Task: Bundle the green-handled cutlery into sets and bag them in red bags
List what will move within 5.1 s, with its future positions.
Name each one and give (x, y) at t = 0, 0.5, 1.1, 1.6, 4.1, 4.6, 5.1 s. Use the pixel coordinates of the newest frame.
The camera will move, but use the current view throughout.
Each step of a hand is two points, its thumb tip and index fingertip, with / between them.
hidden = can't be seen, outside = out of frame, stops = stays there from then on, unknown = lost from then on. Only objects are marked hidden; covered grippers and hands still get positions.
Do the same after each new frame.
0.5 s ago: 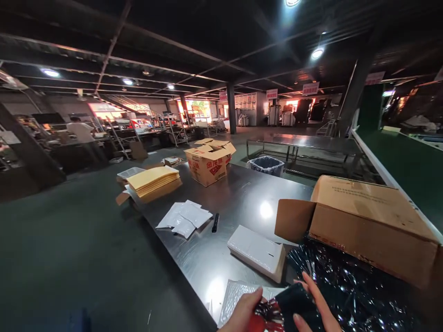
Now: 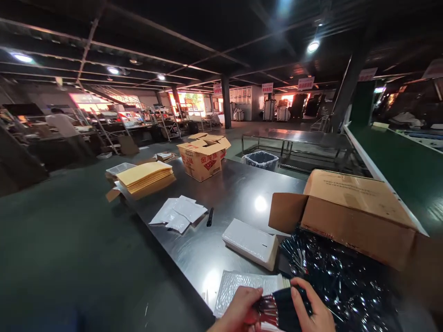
bunch of green-handled spoons: (278, 309) (254, 280) (256, 281) (260, 287) hidden outside outside
white bubble mailer: (239, 288) (239, 288) (239, 288) (239, 288) (239, 288) (239, 288) (251, 296)
left hand: (262, 283)/(262, 307) (242, 269)/(238, 283) (243, 272)/(240, 286) (246, 278)/(245, 293) (288, 245)/(287, 243) (278, 295)/(277, 322) (262, 309)/(272, 306)
right hand: (289, 288)/(286, 279) (276, 296)/(277, 281) (291, 302)/(283, 280) (293, 300)/(289, 280) unknown

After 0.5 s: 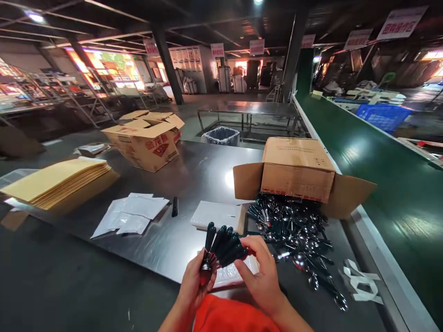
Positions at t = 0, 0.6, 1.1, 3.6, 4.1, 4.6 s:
bunch of green-handled spoons: (220, 251) (222, 252) (227, 255) hidden (262, 274) (277, 271)
white bubble mailer: (230, 274) (230, 274) (230, 274) (230, 274) (230, 274) (228, 257)
left hand: (210, 245)/(209, 257) (208, 249)/(211, 259) (212, 252)/(216, 263) (251, 210)/(252, 208) (248, 251)/(250, 270) (238, 265)/(246, 258)
right hand: (238, 259)/(238, 246) (253, 256)/(243, 243) (254, 255)/(249, 241) unknown

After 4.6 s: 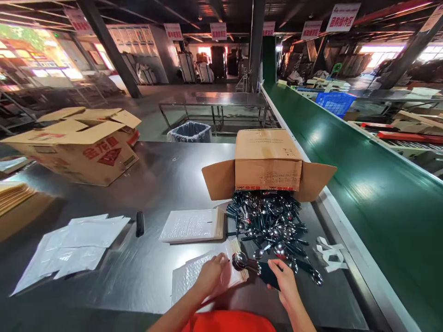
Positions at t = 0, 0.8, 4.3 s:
white bubble mailer: (199, 279) (203, 304) hidden
left hand: (219, 271)/(228, 261) (222, 268)/(222, 268) (192, 281)/(216, 265)
right hand: (267, 259)/(268, 265) (264, 255)/(266, 260) (248, 276)/(239, 264)

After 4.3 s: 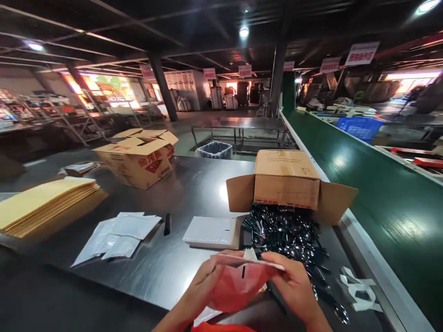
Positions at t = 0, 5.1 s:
white bubble mailer: (237, 284) (151, 241)
left hand: (222, 260)/(239, 256) (189, 285)/(185, 285)
right hand: (266, 267)/(259, 257) (266, 243)/(270, 246)

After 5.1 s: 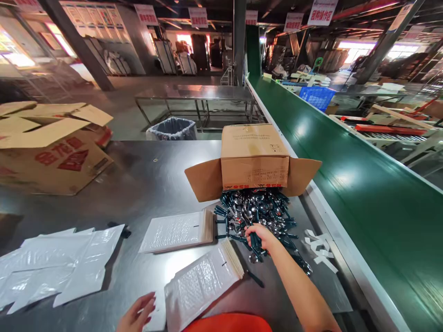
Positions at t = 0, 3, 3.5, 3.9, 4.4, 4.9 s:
bunch of green-handled spoons: (255, 243) hidden (195, 275) (208, 270) (197, 282) (198, 286)
green-handled spoon: (252, 276) (248, 276) (260, 275) (213, 300) hidden hidden
right hand: (241, 228)/(245, 230) (254, 279)/(253, 276) (269, 279)/(262, 271) (236, 285)/(227, 279) (227, 273)/(224, 270) (214, 288)/(210, 278)

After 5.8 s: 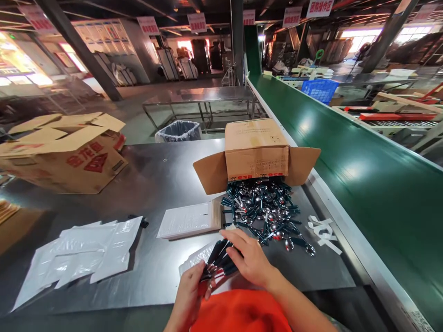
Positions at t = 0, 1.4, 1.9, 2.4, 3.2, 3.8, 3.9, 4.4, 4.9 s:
bunch of green-handled spoons: (218, 262) (203, 242) (212, 253) (210, 256) (216, 260) (218, 263) (218, 264) (222, 264) (224, 267)
left hand: (206, 258)/(213, 273) (190, 249)/(197, 256) (203, 254)/(209, 262) (200, 253)/(205, 263) (206, 256)/(209, 266) (209, 258)/(212, 274) (209, 258)/(211, 274) (209, 260)/(208, 278) (209, 262)/(206, 278)
right hand: (228, 248)/(220, 236) (285, 233)/(276, 231) (241, 246)/(233, 246) (232, 250)/(236, 254) (236, 250)/(229, 235) (235, 251)/(226, 233) (234, 249)/(225, 239) (230, 256)/(229, 232) (233, 254)/(227, 242)

